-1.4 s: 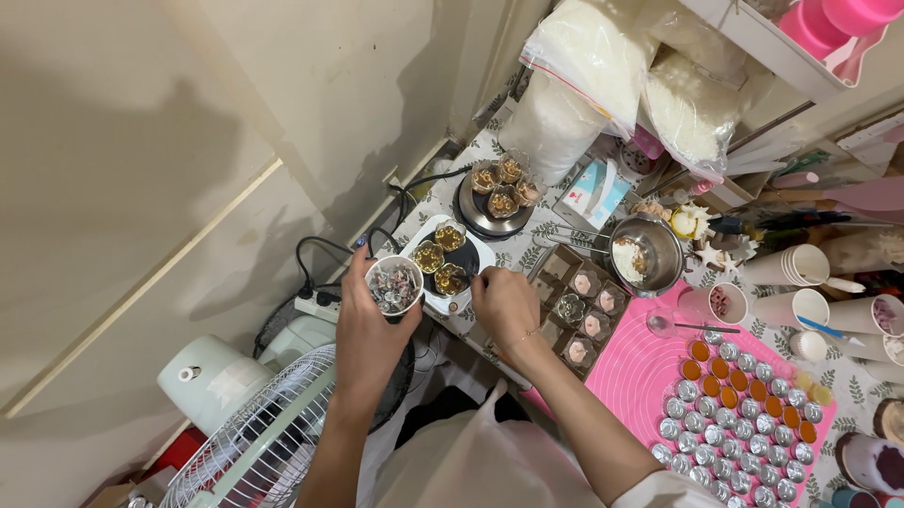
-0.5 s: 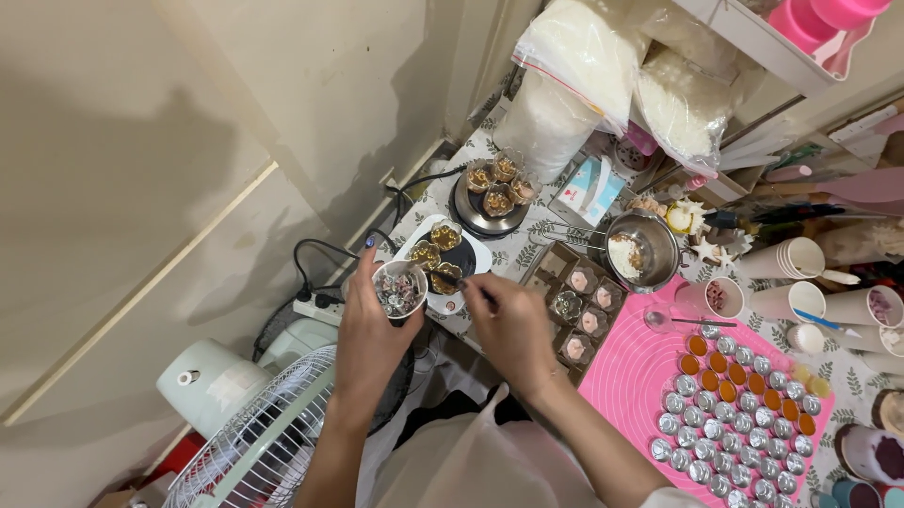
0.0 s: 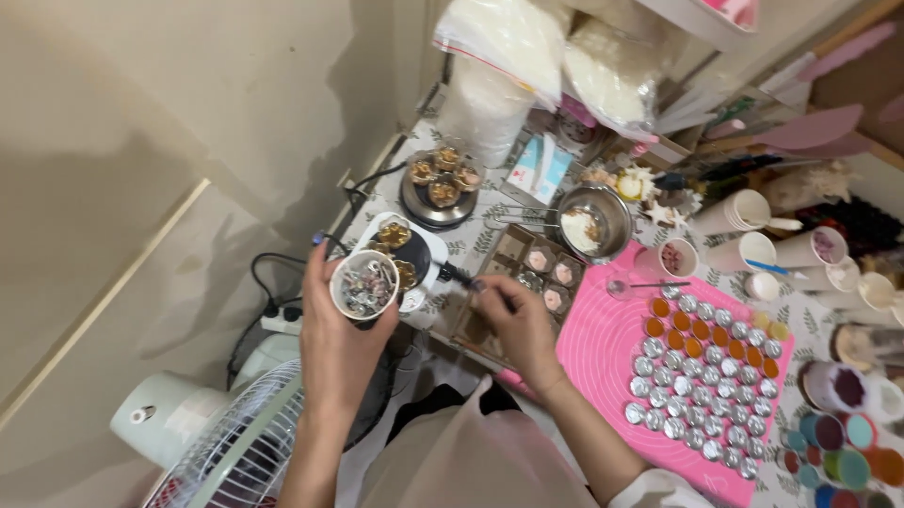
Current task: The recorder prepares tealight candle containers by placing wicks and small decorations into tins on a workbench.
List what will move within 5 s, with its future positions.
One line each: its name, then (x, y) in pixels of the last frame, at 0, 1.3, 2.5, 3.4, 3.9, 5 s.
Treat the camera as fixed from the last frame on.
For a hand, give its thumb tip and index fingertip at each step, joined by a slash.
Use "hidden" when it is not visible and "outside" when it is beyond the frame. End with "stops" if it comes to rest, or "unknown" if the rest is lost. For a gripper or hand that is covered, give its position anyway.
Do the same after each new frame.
white paper cup of used wicks: (364, 285) (323, 295) (321, 298) (327, 298) stops
black tweezers: (472, 285) (528, 248) (436, 236) (473, 246) (460, 262) (461, 260)
flower-shaped tealight cup with pink wax: (537, 261) hidden (420, 253) stops
left hand: (392, 303)/(317, 243) (357, 308)/(256, 262) (357, 314)/(258, 266) (361, 313)/(269, 266) (363, 306)/(270, 256) (360, 312)/(269, 263)
right hand: (483, 292)/(472, 289) (540, 262)/(543, 260) (435, 245)/(440, 242) (461, 252)/(461, 257) (449, 284)/(452, 295) (450, 273)/(451, 289)

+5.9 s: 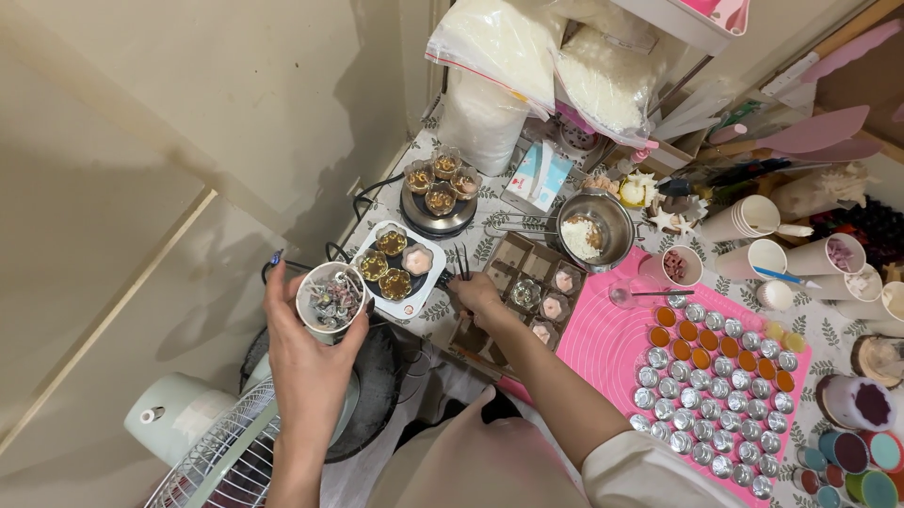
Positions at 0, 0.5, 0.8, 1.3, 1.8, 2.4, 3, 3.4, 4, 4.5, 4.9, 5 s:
white paper cup of used wicks: (331, 298) (333, 296) (327, 289) (349, 245) (344, 244) (381, 220) (394, 206) (405, 203) (388, 203) (353, 200) stops
black tweezers: (463, 264) (464, 265) (492, 247) (471, 208) (466, 203) (478, 200) (477, 202) (459, 198) (533, 204) (482, 233) stops
left hand: (363, 314)/(276, 264) (364, 312)/(280, 263) (364, 304)/(268, 253) (384, 262)/(289, 208) (378, 260)/(285, 206) (410, 234)/(331, 174) (422, 228)/(344, 162) (431, 222)/(355, 156) (417, 221)/(331, 156) (384, 222)/(279, 152) stops
right hand: (451, 282)/(450, 291) (449, 284)/(450, 293) (500, 263)/(500, 257) (481, 216)/(486, 210) (478, 208)/(479, 207) (490, 206)/(491, 200) (490, 210)/(491, 202) (475, 210)/(478, 199) (533, 224)/(528, 224) (468, 247)/(463, 253) (461, 248)/(458, 251) (462, 248)/(459, 239)

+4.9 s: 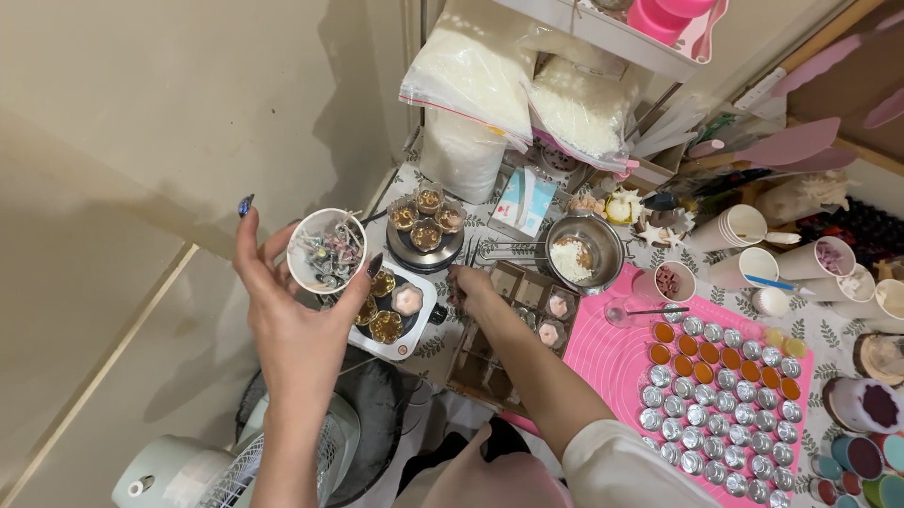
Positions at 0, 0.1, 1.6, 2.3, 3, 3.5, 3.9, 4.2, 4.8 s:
white paper cup of used wicks: (326, 251) (326, 251) (346, 247) (337, 236) (328, 234) (326, 233) (325, 232) (324, 233) (335, 232)
black tweezers: (469, 254) (469, 253) (464, 242) hidden hidden hidden hidden hidden (436, 189)
left hand: (362, 270)/(246, 210) (362, 270)/(248, 211) (381, 263)/(276, 217) (372, 253)/(275, 207) (364, 252)/(268, 206) (360, 248)/(266, 204) (361, 248)/(264, 205) (360, 249)/(263, 204) (367, 247)/(277, 204)
right hand: (450, 273)/(448, 276) (451, 273)/(448, 265) (475, 255)/(478, 246) (436, 199)/(432, 190) (451, 202)/(433, 194) (443, 204)/(418, 194) (443, 204)/(424, 197) (442, 203)/(421, 195) (446, 212)/(432, 194)

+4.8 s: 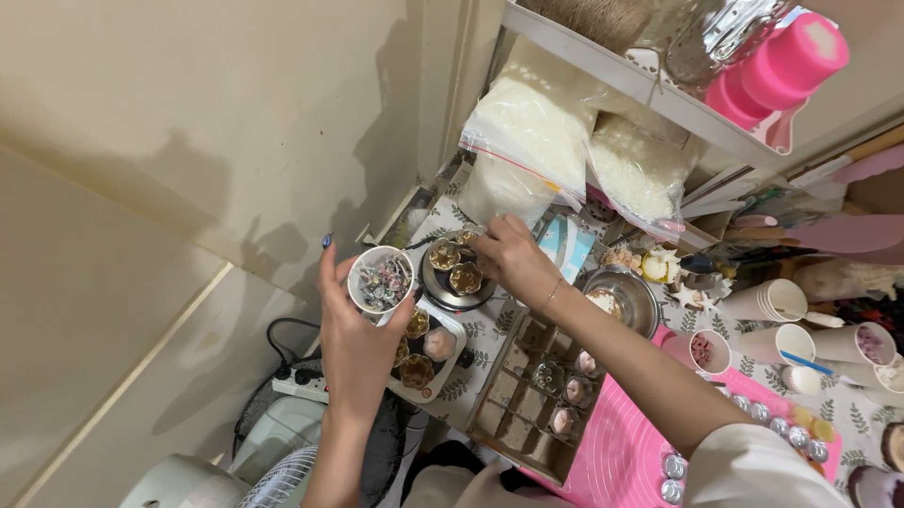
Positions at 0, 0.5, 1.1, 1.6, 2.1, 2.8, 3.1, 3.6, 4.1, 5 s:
white paper cup of used wicks: (381, 279) (424, 265) (416, 264) (404, 264) (410, 261) (449, 260) (512, 270) (735, 320) (726, 331) (758, 342)
black tweezers: (477, 237) (463, 254) (505, 237) (496, 236) (496, 235) (502, 256) (572, 296) (822, 481) outside (563, 380)
left hand: (410, 296)/(329, 246) (447, 283)/(387, 216) (442, 282)/(373, 219) (429, 279)/(354, 221) (435, 277)/(364, 217) (470, 280)/(416, 206) (531, 296)/(488, 211) (736, 356)/(747, 263) (724, 356)/(731, 294) (419, 382)/(380, 353)
right hand: (484, 261)/(472, 242) (482, 265)/(478, 248) (514, 242)/(515, 234) (503, 236)/(503, 237) (502, 237)/(503, 234) (512, 275)/(516, 260) (581, 315)/(590, 295) outside outside (586, 408)/(567, 393)

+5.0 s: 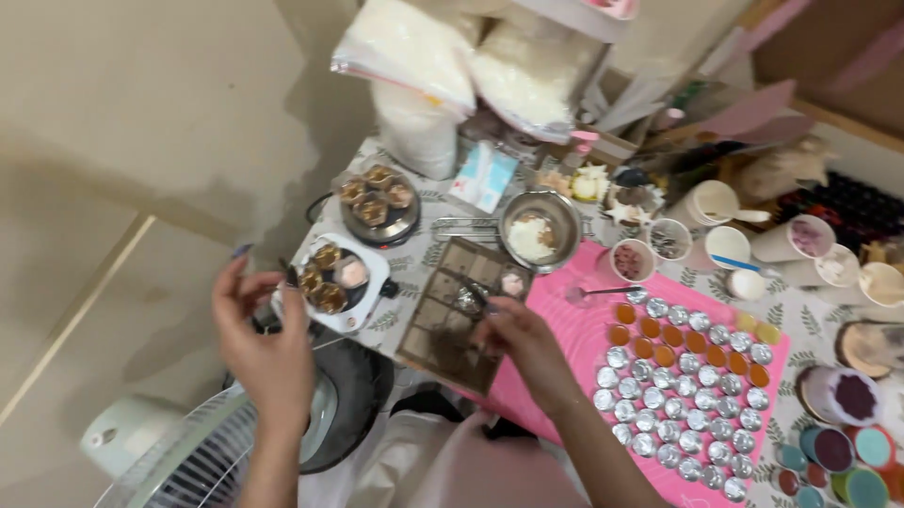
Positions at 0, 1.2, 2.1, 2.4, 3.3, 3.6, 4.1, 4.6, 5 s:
black tweezers: (476, 294) (373, 286) (371, 290) (398, 293) (544, 233) (563, 241) (567, 238) (576, 240) (557, 254)
clear flower-shaped tealight cup: (329, 298) (329, 298) (338, 289) (365, 292) (523, 220) (538, 219) (551, 203) (561, 203) (544, 232)
left hand: (293, 286)/(246, 258) (248, 300)/(205, 276) (244, 299)/(200, 275) (240, 302)/(198, 280) (291, 287)/(249, 259) (316, 282)/(276, 250) (334, 286)/(299, 250) stops
right hand: (497, 316)/(482, 305) (387, 304)/(391, 305) (393, 314)/(382, 307) (423, 335)/(421, 325) (559, 238)/(558, 230) (570, 248)/(571, 242) (575, 249)/(570, 245) (583, 251)/(580, 244) (568, 264)/(570, 256)

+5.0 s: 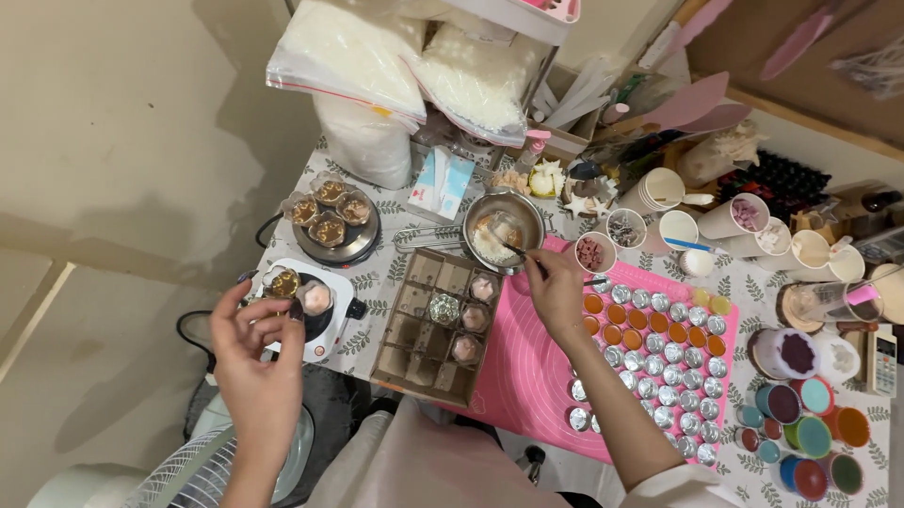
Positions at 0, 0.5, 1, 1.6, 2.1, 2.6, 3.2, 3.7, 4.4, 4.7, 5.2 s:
black tweezers: (517, 251) (474, 283) (474, 280) (323, 324) (304, 306) (303, 311) (301, 325) (439, 245) (522, 233) (519, 232) (523, 226)
clear flower-shaped tealight cup: (504, 234) (461, 273) stops
clear flower-shaped tealight cup: (268, 301) (268, 301) (268, 301) (268, 301) (268, 301) (259, 314) (249, 329) (402, 239) (502, 222) (500, 214) (504, 206)
left hand: (293, 322)/(247, 285) (282, 326)/(230, 292) (218, 344)/(152, 318) (186, 355)/(121, 335) (171, 372)/(102, 355) (166, 376)/(98, 359) (174, 371)/(109, 353) (204, 347)/(146, 321) (313, 322)/(268, 284) (310, 325)/(264, 287) (301, 335)/(256, 296)
right hand: (529, 260)/(530, 252) (492, 311)/(488, 307) (472, 288)/(471, 278) (330, 338)/(329, 320) (311, 320)/(322, 319) (324, 325)/(320, 322) (321, 341)/(305, 334) (450, 253)/(447, 244) (531, 243)/(526, 237) stops

